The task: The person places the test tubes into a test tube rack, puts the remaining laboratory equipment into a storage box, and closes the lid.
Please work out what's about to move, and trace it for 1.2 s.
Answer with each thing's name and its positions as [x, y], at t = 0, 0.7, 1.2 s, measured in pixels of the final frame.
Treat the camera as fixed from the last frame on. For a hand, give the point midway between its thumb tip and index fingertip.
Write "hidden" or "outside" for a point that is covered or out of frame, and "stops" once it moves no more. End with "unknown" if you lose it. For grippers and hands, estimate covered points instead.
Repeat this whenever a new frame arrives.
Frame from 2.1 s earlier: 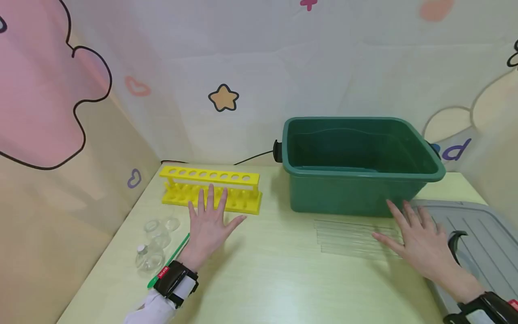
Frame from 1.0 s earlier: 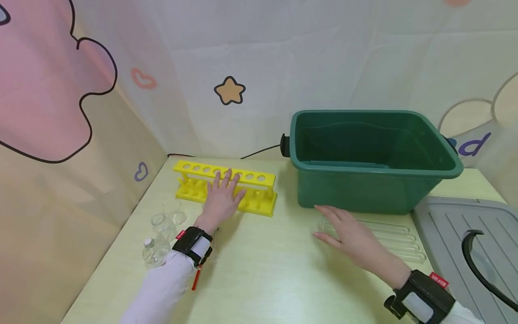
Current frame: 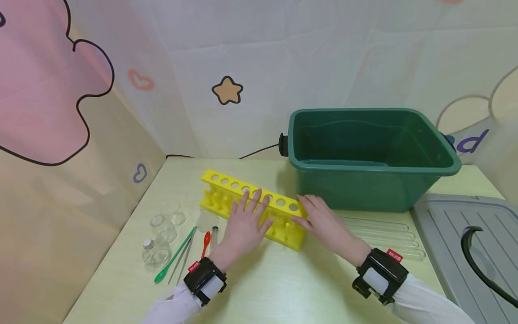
left hand: [274, 205] [219, 179] [222, 185]

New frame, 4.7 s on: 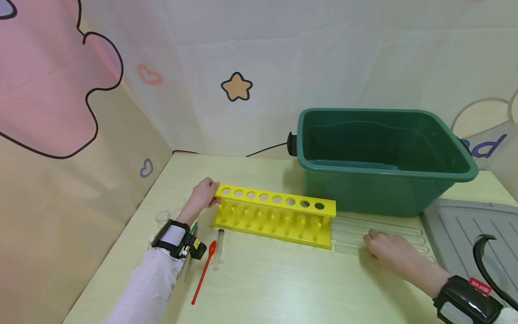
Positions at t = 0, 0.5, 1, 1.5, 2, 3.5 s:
clear glass test tube: [382, 253] [384, 256] [385, 250] [377, 220] [360, 200] [257, 162]
right hand: [369, 244] [373, 246] [375, 242] [364, 221] [358, 202] [259, 164]

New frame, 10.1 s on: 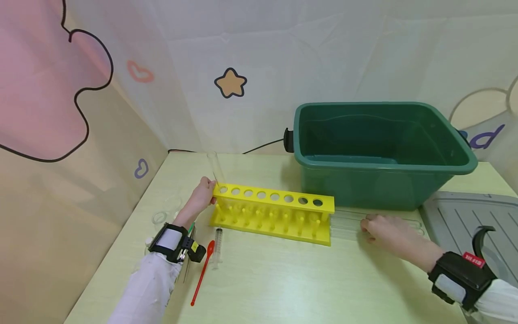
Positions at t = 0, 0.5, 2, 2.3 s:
clear glass test tube: [376, 237] [378, 238] [332, 177] [306, 164]
right hand: [364, 234] [369, 232] [331, 182] [305, 167]

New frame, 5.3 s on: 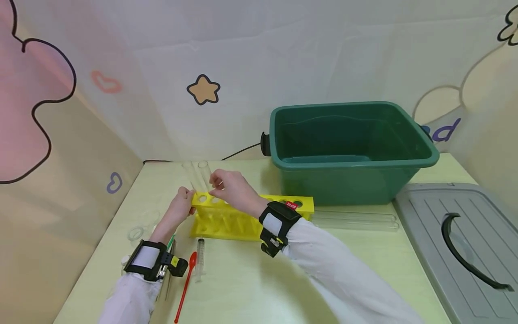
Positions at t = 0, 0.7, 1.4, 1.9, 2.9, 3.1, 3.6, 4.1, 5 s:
clear glass test tube: [355, 226] [355, 226] [355, 226] [355, 226] [355, 226] [355, 226] [354, 226] [355, 225] [332, 209]
right hand: [218, 188] [224, 186] [257, 185] [295, 193] [343, 221] [343, 221] [344, 222] [344, 224] [325, 210]

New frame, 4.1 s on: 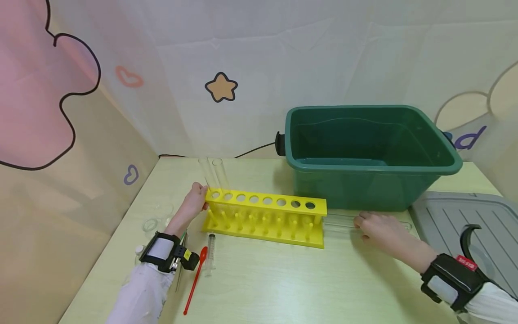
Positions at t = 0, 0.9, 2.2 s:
clear glass test tube: [370, 230] [348, 213] [251, 164]
right hand: [357, 229] [340, 214] [256, 171]

